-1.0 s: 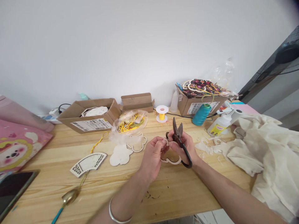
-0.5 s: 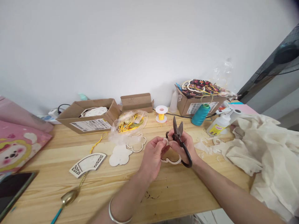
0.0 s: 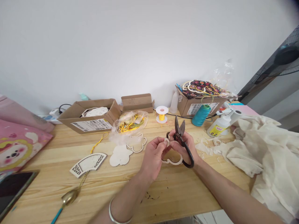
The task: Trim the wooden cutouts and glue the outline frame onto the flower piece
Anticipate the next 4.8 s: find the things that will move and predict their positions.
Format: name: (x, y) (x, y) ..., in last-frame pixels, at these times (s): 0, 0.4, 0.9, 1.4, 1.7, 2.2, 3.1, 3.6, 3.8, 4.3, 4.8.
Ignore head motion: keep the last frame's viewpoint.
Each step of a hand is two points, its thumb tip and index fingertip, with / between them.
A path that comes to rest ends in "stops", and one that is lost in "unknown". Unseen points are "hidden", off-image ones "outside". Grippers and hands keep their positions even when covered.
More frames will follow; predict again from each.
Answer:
black-handled scissors: (181, 142) (181, 141) (182, 140) (180, 141) (179, 142) (181, 142) (185, 140) (186, 139) (185, 139) (188, 137) (190, 135)
wooden flower outline frame: (171, 152) (172, 152) (172, 152) (171, 153) (170, 154) (171, 153) (174, 151) (173, 149) (173, 150) (175, 148) (177, 147)
right hand: (170, 142)/(171, 137) (170, 142)/(171, 136) (170, 141)/(171, 134) (169, 142)/(171, 136) (168, 143)/(170, 138) (169, 143)/(171, 136) (173, 140)/(174, 134) (173, 139)/(175, 134) (173, 139)/(176, 134) (176, 137)/(178, 131) (178, 136)/(179, 129)

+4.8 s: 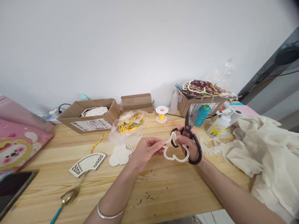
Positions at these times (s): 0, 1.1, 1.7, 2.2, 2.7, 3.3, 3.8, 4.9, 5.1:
black-handled scissors: (190, 135) (190, 134) (225, 123) (292, 124) (222, 147) (186, 134) stops
wooden flower outline frame: (176, 147) (176, 146) (197, 132) (226, 127) (201, 138) (144, 151) (154, 163) (164, 154) (173, 158)
solid wooden flower piece: (120, 156) (120, 156) (120, 156) (120, 156) (120, 156) (120, 156) (120, 156) (130, 172) (148, 178)
left hand: (164, 141)/(168, 144) (165, 140)/(170, 143) (164, 140)/(163, 136) (188, 146)/(181, 134) (179, 137)/(182, 141) (144, 151)/(147, 142) (136, 178)/(140, 158) (130, 188)/(132, 154) (142, 194)/(160, 164)
right hand: (178, 137)/(179, 129) (179, 135)/(181, 129) (203, 123)/(209, 116) (241, 118)/(257, 110) (204, 138)/(205, 136) (188, 135)/(182, 128) (158, 160)/(157, 158) (159, 153)/(153, 150) (164, 148)/(160, 144)

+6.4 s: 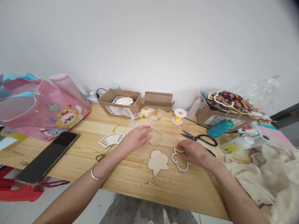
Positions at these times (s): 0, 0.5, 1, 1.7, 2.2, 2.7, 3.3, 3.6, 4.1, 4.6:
wooden flower outline frame: (181, 159) (169, 149) (166, 150) (176, 134) (183, 129) (183, 130) (185, 129) (188, 128) (232, 122) (179, 141)
solid wooden flower piece: (158, 162) (158, 162) (158, 162) (157, 161) (167, 153) (171, 151) (172, 149) (173, 150) (174, 154) (174, 154)
left hand: (151, 136)/(153, 130) (160, 144)/(164, 143) (159, 141)/(156, 150) (153, 173)/(156, 147) (166, 163)/(167, 141) (166, 158)/(173, 140) (168, 148)/(169, 144) (169, 144)/(169, 145) (222, 194)/(220, 189) (174, 140)/(171, 142)
right hand: (186, 153)/(179, 150) (174, 151)/(177, 152) (171, 151)/(171, 152) (181, 140)/(182, 139) (188, 137)/(188, 138) (188, 137)/(188, 136) (189, 137)/(188, 135) (190, 136)/(190, 135) (228, 132)/(231, 125) (183, 144)/(179, 145)

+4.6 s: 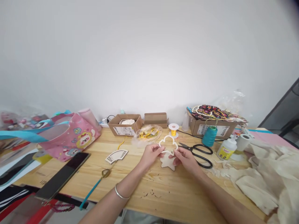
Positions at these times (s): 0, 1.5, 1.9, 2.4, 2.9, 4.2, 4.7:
wooden flower outline frame: (168, 146) (168, 158) stops
left hand: (165, 146)/(165, 150) (165, 165)/(164, 146) (165, 166)/(166, 147) (164, 166)/(165, 147) (166, 162)/(162, 143) (157, 147)/(160, 151) (158, 148)/(161, 154)
right hand: (173, 149)/(172, 153) (174, 165)/(171, 151) (174, 166)/(171, 151) (175, 165)/(172, 151) (175, 166)/(171, 151) (181, 132)/(184, 140) (219, 145)/(231, 143)

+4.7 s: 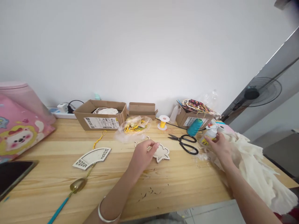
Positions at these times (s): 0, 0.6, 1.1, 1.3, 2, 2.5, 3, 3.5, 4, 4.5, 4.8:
wooden flower outline frame: (161, 153) (161, 153) (161, 153) (161, 153) (161, 153) (163, 153) (153, 136) (161, 144) (152, 141) (152, 138) (154, 139)
glue bottle with yellow label: (209, 136) (174, 135) (179, 126) (174, 127) (182, 135) (177, 131) (185, 130) (182, 129) (178, 130) stops
left hand: (158, 143)/(158, 149) (166, 146)/(166, 140) (158, 139)/(160, 149) (146, 133)/(147, 133) (160, 150)/(154, 137) (164, 160)/(161, 140) (152, 135)/(156, 133) (161, 148)/(161, 133) (153, 147)/(150, 126) (149, 135)/(149, 126) (159, 146)/(146, 123)
right hand: (205, 135)/(211, 133) (172, 136)/(174, 129) (180, 124)/(177, 120) (178, 128)/(178, 121) (185, 125)/(177, 128) (182, 130)/(180, 127) (190, 123)/(180, 125) (188, 124)/(179, 125) (185, 126)/(176, 127) stops

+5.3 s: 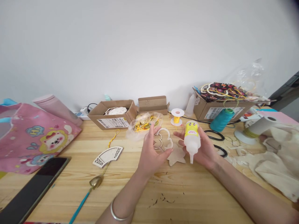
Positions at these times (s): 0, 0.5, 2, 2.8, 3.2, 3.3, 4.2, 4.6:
wooden flower outline frame: (164, 141) (173, 145) (175, 151) (168, 141) (168, 142) (168, 142) (175, 145) (174, 152)
left hand: (171, 149)/(153, 122) (170, 148)/(158, 123) (163, 139)/(187, 154) (173, 151)/(160, 125) (174, 151)/(159, 126) (174, 151)/(159, 126) (161, 136)/(169, 137) (165, 139)/(185, 150)
right hand: (196, 126)/(184, 130) (196, 127)/(185, 135) (196, 130)/(185, 139) (196, 126)/(188, 128) (195, 126)/(187, 128) (195, 126)/(187, 128) (195, 129)/(186, 134) (192, 134)/(183, 139)

